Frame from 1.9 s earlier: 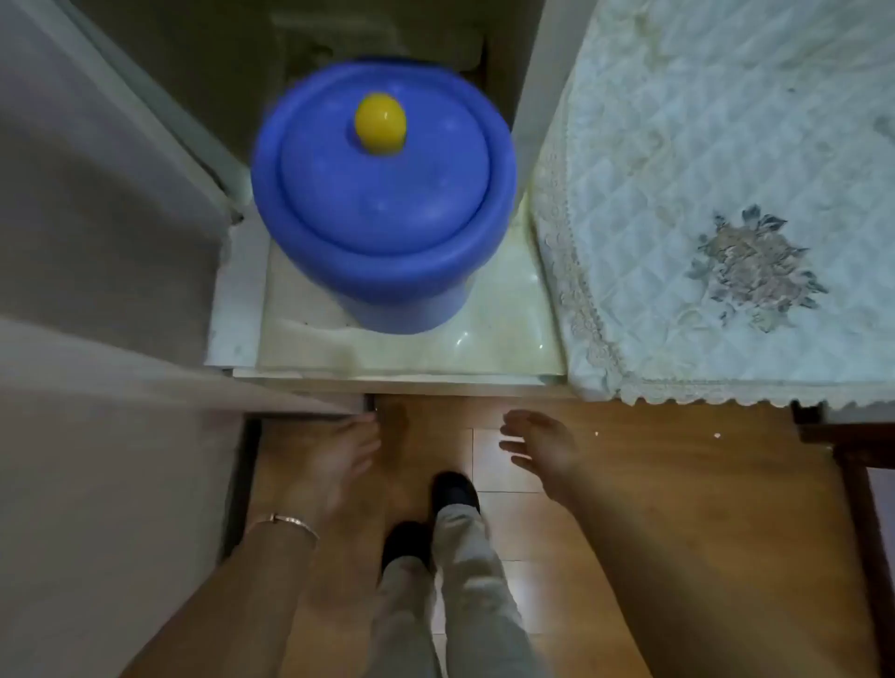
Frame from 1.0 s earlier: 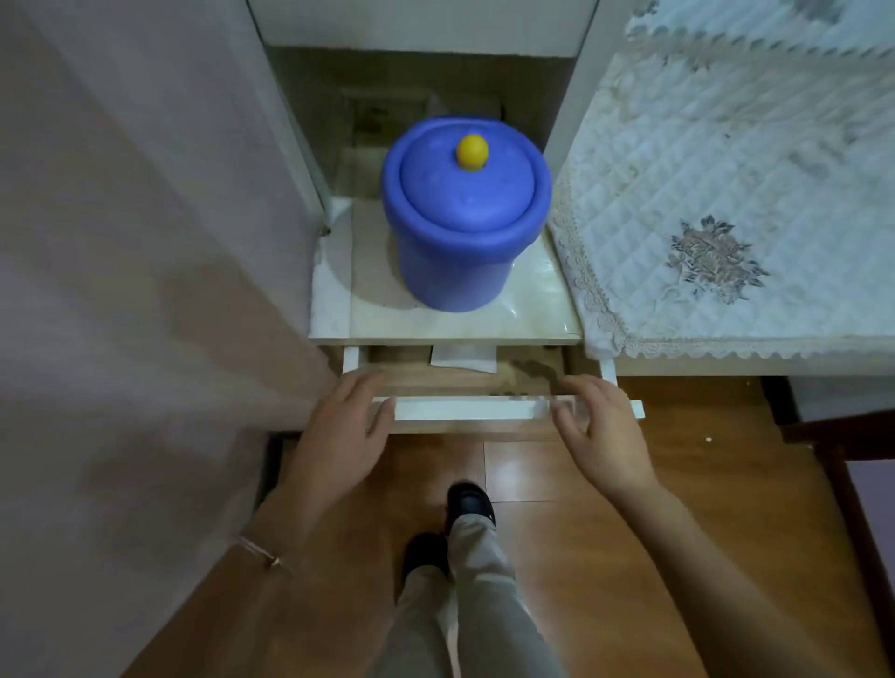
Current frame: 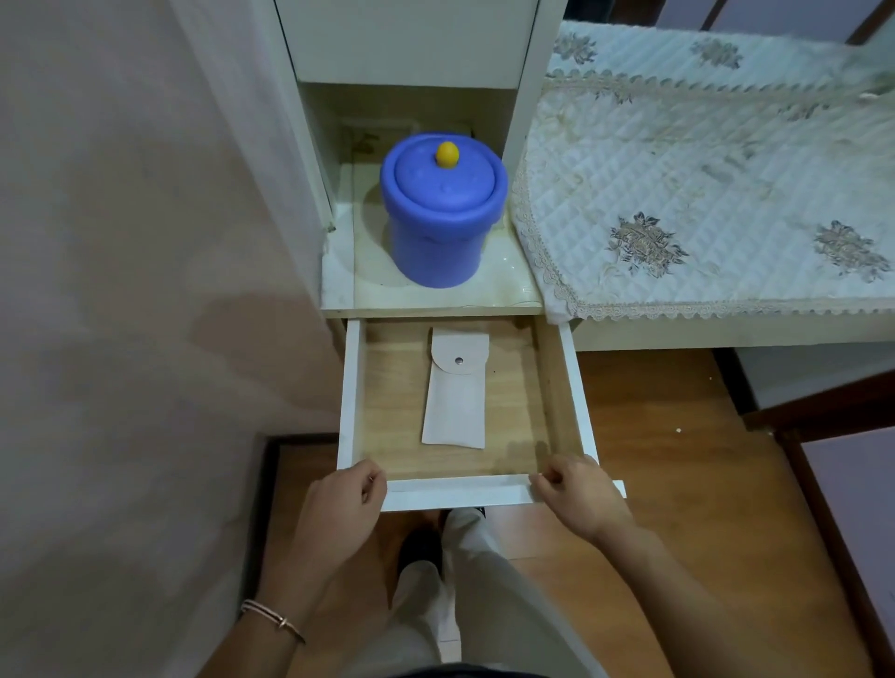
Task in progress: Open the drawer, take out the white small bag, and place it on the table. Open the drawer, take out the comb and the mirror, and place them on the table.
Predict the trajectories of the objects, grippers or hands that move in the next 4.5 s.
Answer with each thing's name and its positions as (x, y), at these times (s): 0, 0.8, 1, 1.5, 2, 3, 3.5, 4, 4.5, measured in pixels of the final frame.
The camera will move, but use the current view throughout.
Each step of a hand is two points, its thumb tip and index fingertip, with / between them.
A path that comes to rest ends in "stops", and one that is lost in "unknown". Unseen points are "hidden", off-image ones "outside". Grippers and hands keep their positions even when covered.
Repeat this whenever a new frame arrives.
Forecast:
small white drawer with wooden bottom: (461, 491) (463, 515) (463, 515) (463, 515) (463, 515) (466, 500) (466, 473) (451, 364) (451, 343)
small white pouch: (456, 389) (455, 407) (451, 403) (525, 357) (567, 220) (589, 211) stops
left hand: (382, 473)/(380, 492) (376, 425)/(342, 384) (379, 421)/(344, 382) (384, 415)/(341, 385) (379, 397)/(340, 379) (412, 480)/(410, 472) (413, 471)/(414, 447) (400, 368)/(394, 311) (402, 335)/(395, 299)
right hand: (537, 473)/(557, 491) (450, 409)/(481, 408) (448, 405)/(464, 407) (568, 360)/(566, 355) (588, 214)/(605, 211) (528, 499)/(533, 491) (525, 473)/(536, 452) (508, 364)/(516, 298) (522, 332)/(521, 298)

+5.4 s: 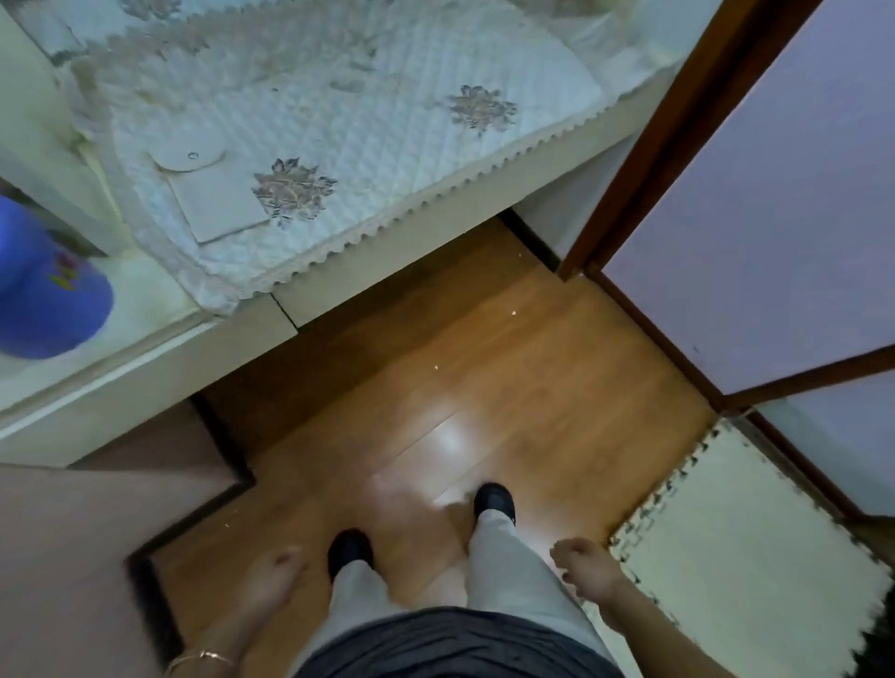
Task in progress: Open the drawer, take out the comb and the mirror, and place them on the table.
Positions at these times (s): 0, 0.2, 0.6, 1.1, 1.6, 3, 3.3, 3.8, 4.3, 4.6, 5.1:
wide white drawer: (413, 240) (413, 240) (413, 240) (413, 240) (413, 240) (444, 228) (448, 245) (509, 320) (530, 356) stops
white comb: hidden hidden hidden hidden hidden hidden hidden (421, 282) (430, 314) (427, 321) (430, 285)
yellow hand mirror: hidden hidden hidden hidden hidden hidden hidden (462, 232) (473, 252) (469, 266) (466, 259)

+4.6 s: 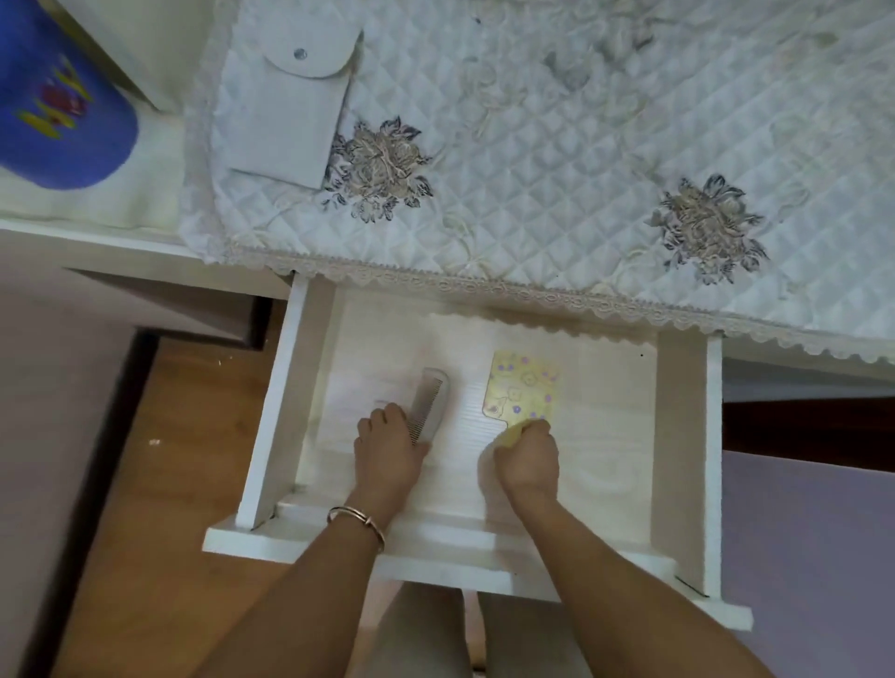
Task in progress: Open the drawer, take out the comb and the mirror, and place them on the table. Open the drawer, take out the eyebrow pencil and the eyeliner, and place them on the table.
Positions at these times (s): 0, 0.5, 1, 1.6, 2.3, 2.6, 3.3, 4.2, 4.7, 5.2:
wide white drawer: (468, 573) (468, 573) (468, 573) (468, 573) (467, 561) (479, 462) (494, 322) (482, 310) stops
white comb: (428, 407) (436, 399) (380, 123) (398, 129) stops
yellow hand mirror: (519, 394) (509, 399) (503, 117) stops
left hand: (426, 439)/(399, 413) (410, 420)/(414, 423) (364, 139)/(364, 129) (404, 305)/(414, 302) (393, 596)/(397, 525) (401, 472)/(394, 443) (420, 315)/(422, 257) (401, 541)/(408, 535) (590, 634)/(601, 661) (645, 630)/(654, 648)
right hand: (508, 444)/(530, 433) (499, 461)/(507, 458) (485, 188)/(497, 181) (519, 281)/(519, 265) (552, 589)/(554, 549) (564, 514)/(579, 442) (581, 337)/(603, 281) (651, 675)/(657, 652) outside outside

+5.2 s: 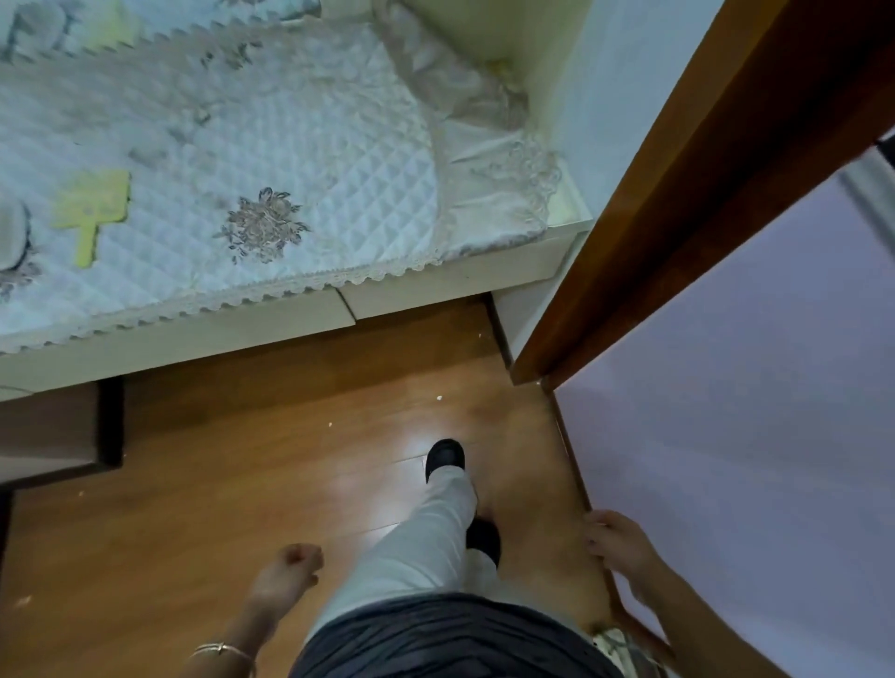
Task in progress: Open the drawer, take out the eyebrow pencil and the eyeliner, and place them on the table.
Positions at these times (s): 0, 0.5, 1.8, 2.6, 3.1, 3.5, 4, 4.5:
small white drawer with wooden bottom: (454, 280) (454, 280) (454, 280) (477, 345) (498, 428) (506, 430) (497, 440) (497, 440)
black eyeliner pen: hidden hidden hidden (463, 332) (463, 332) (463, 332) (468, 323) (374, 239)
thin silver eyebrow pencil: hidden hidden hidden (510, 338) (510, 338) (510, 338) (504, 325) (421, 241)
left hand: (321, 548)/(325, 559) (373, 394)/(380, 393) (409, 348)/(411, 339) (417, 339)/(412, 346) (429, 406)/(425, 423) (448, 374)/(441, 394) (468, 339)/(459, 333) (382, 257)/(375, 248)
right hand: (591, 532)/(585, 527) (567, 384)/(562, 382) (505, 322)/(505, 319) (528, 322)/(536, 320) (552, 389)/(580, 405) (539, 374)/(555, 391) (510, 336)/(509, 332) (426, 265)/(424, 247)

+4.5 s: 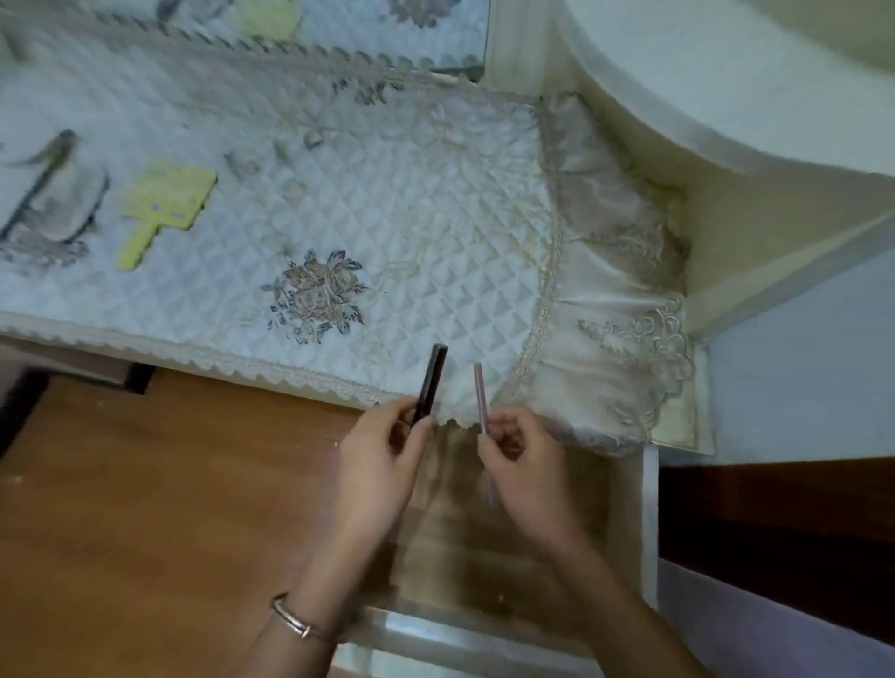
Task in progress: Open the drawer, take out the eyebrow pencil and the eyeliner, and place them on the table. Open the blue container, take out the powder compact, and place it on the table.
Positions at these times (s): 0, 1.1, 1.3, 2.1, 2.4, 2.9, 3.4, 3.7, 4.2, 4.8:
small white drawer with wooden bottom: (468, 661) (468, 661) (472, 668) (497, 538) (507, 444) (505, 436) (514, 442) (514, 442) hidden hidden
black eyeliner pen: (428, 387) (323, 261) stops
thin silver eyebrow pencil: (482, 412) (420, 267) stops
left hand: (427, 416)/(426, 397) (393, 511)/(411, 502) (396, 614)/(398, 610) (423, 539)/(430, 494) (439, 439)/(444, 384) (435, 432)/(443, 386) outside outside outside outside
right hand: (478, 439)/(482, 429) (500, 494)/(500, 490) (532, 657)/(535, 653) (543, 586)/(580, 517) (558, 466)/(592, 403) (568, 447)/(590, 399) (506, 625)/(523, 559) outside (167, 671)/outside outside

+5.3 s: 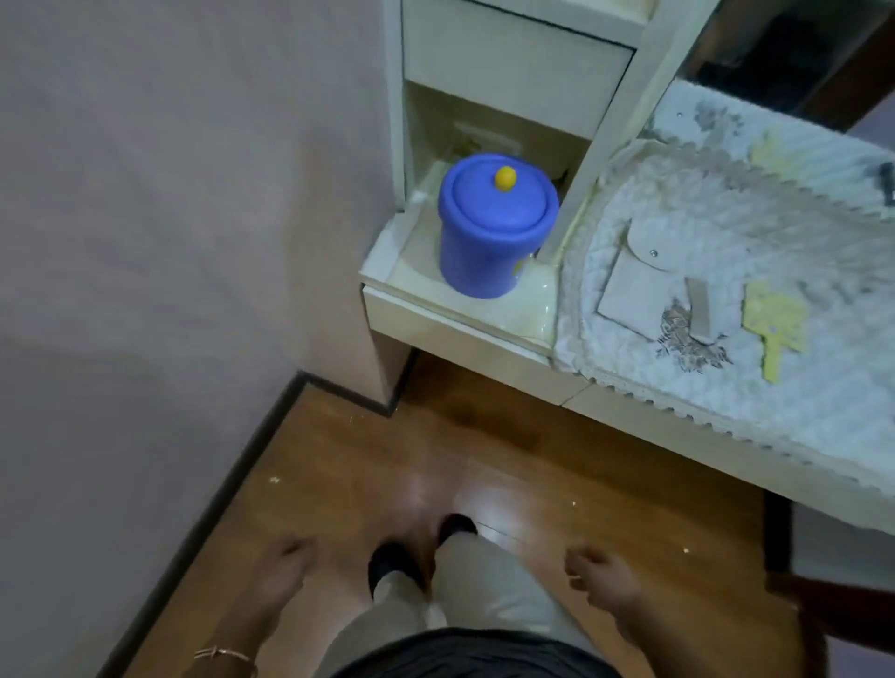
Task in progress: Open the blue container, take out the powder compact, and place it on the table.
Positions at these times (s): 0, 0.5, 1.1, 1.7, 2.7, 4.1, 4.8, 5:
blue lid with yellow knob: (501, 193) (501, 193) (501, 193) (530, 170) (507, 174) (513, 145) hidden hidden
round white powder compact: hidden hidden hidden (485, 184) (441, 167) (606, 253) outside outside
left hand: (316, 545)/(323, 543) (351, 460)/(356, 462) (445, 195)/(451, 169) (479, 193)/(482, 149) (463, 196)/(445, 139) (606, 294)/(637, 207) outside outside
right hand: (571, 554)/(568, 564) (577, 457)/(569, 462) (544, 239)/(546, 225) (547, 156)/(549, 140) (524, 160)/(525, 155) (617, 263)/(626, 260) outside outside

